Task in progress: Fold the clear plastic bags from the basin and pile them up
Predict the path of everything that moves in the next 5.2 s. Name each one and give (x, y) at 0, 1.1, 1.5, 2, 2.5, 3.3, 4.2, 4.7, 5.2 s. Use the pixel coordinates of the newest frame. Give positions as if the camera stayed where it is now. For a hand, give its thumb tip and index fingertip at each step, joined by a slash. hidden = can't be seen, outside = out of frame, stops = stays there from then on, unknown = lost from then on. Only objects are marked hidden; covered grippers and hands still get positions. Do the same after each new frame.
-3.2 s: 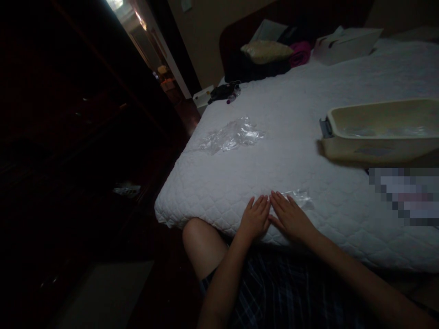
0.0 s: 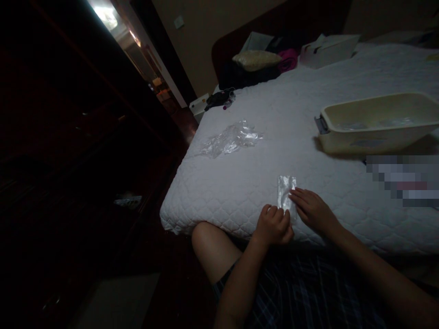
left hand: (291, 226)/(288, 212) (277, 206)/(279, 201) (275, 206)/(277, 201) (276, 205)/(277, 199) (276, 205)/(277, 202) (276, 198)/(277, 202) stops
right hand: (297, 205)/(287, 197) (297, 207)/(287, 198) (294, 206)/(286, 198) (295, 206)/(287, 200) (294, 205)/(288, 200) (288, 197)/(289, 200) (288, 198)/(290, 195) stops

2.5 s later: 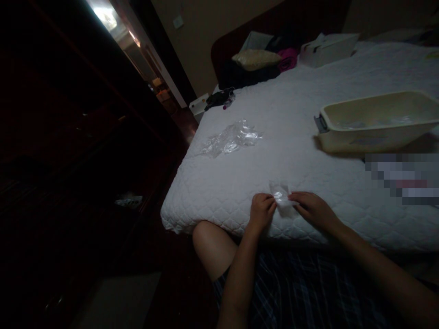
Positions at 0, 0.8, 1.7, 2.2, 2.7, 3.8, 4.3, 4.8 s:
right hand: (294, 204)/(288, 199) (288, 195)/(289, 199) (288, 196)/(290, 193) (287, 197)/(290, 196) (288, 199)/(285, 197) (287, 200)/(285, 197) (288, 199)/(285, 197) (293, 203)/(285, 193)

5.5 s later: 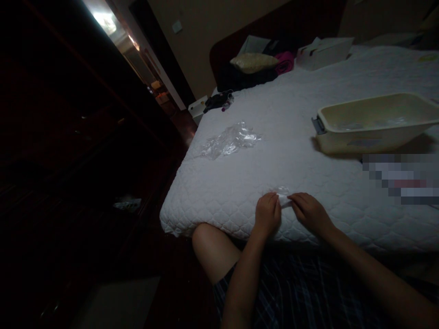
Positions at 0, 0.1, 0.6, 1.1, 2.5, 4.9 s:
clear plastic bag: (283, 198) (285, 199) (288, 201) (288, 202) (302, 192) hidden
left hand: (278, 203)/(280, 196) (278, 205)/(280, 196) (280, 206)/(283, 199) (275, 203)/(279, 200) (280, 194)/(281, 191) (283, 193)/(283, 185)
right hand: (293, 203)/(286, 199) (295, 203)/(287, 199) (299, 205)/(292, 199) (296, 204)/(295, 197) (310, 184)/(310, 185) unknown

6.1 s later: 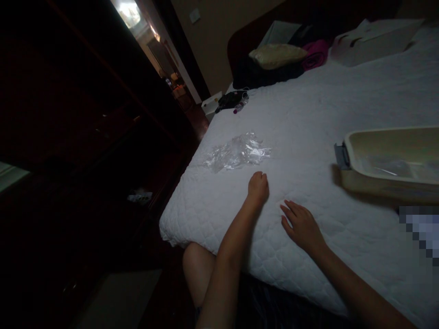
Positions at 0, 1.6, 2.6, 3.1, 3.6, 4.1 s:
clear plastic bag: hidden (271, 209) (268, 223) (268, 229) (262, 223) (261, 221)
left hand: (265, 180)/(268, 177) (256, 207)/(256, 206) (259, 228)/(253, 227) (245, 222)/(249, 228) (250, 223)/(251, 222) (246, 217)/(249, 221)
right hand: (283, 216)/(280, 207) (285, 214)/(282, 207) (282, 231)/(276, 226) (291, 228)/(282, 224) (284, 234)/(282, 235) (280, 245)/(284, 244)

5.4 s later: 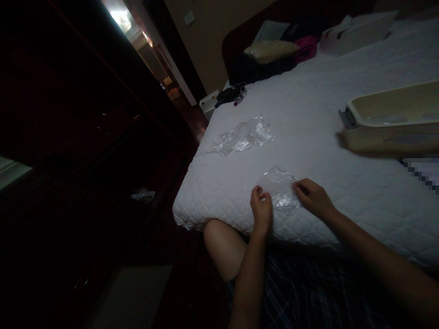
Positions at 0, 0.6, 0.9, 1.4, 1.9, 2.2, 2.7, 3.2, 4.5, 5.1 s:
clear plastic bag: (280, 190) (285, 189) (290, 188) (295, 186) (291, 182) (289, 180) (291, 179) (291, 176) (303, 180) (304, 183)
left hand: (268, 192)/(261, 186) (277, 198)/(277, 190) (276, 198)/(275, 188) (276, 197)/(272, 188) (276, 197)/(271, 186) (276, 197)/(270, 183) (275, 197)/(271, 186) (266, 197)/(269, 186) (278, 199)/(284, 191) (275, 198)/(280, 188)
right hand: (296, 187)/(292, 188) (308, 180)/(307, 180) (319, 169)/(318, 171) (327, 169)/(332, 164) (312, 182)/(309, 176) (311, 187)/(307, 177) (329, 178)/(326, 170) (288, 197)/(282, 191) (299, 210)/(289, 208) (338, 245)/(319, 236)

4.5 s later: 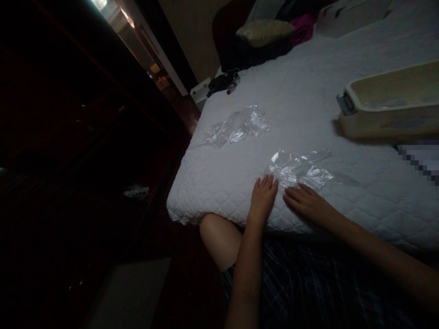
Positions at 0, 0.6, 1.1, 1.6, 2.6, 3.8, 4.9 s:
clear plastic bag: (298, 170) (299, 173) (286, 167) (283, 169) (281, 164) (281, 170) (279, 171)
left hand: (274, 191)/(280, 181) (270, 189)/(276, 179) (262, 184)/(268, 171) (269, 182)/(271, 173) (271, 182)/(269, 169) (269, 182)/(266, 174) (269, 182)/(266, 174)
right hand: (295, 201)/(284, 199) (332, 232)/(314, 225) (306, 181)/(300, 170) (309, 201)/(296, 201) (298, 187)/(297, 186) (292, 199)/(285, 195) (292, 170)/(288, 170)

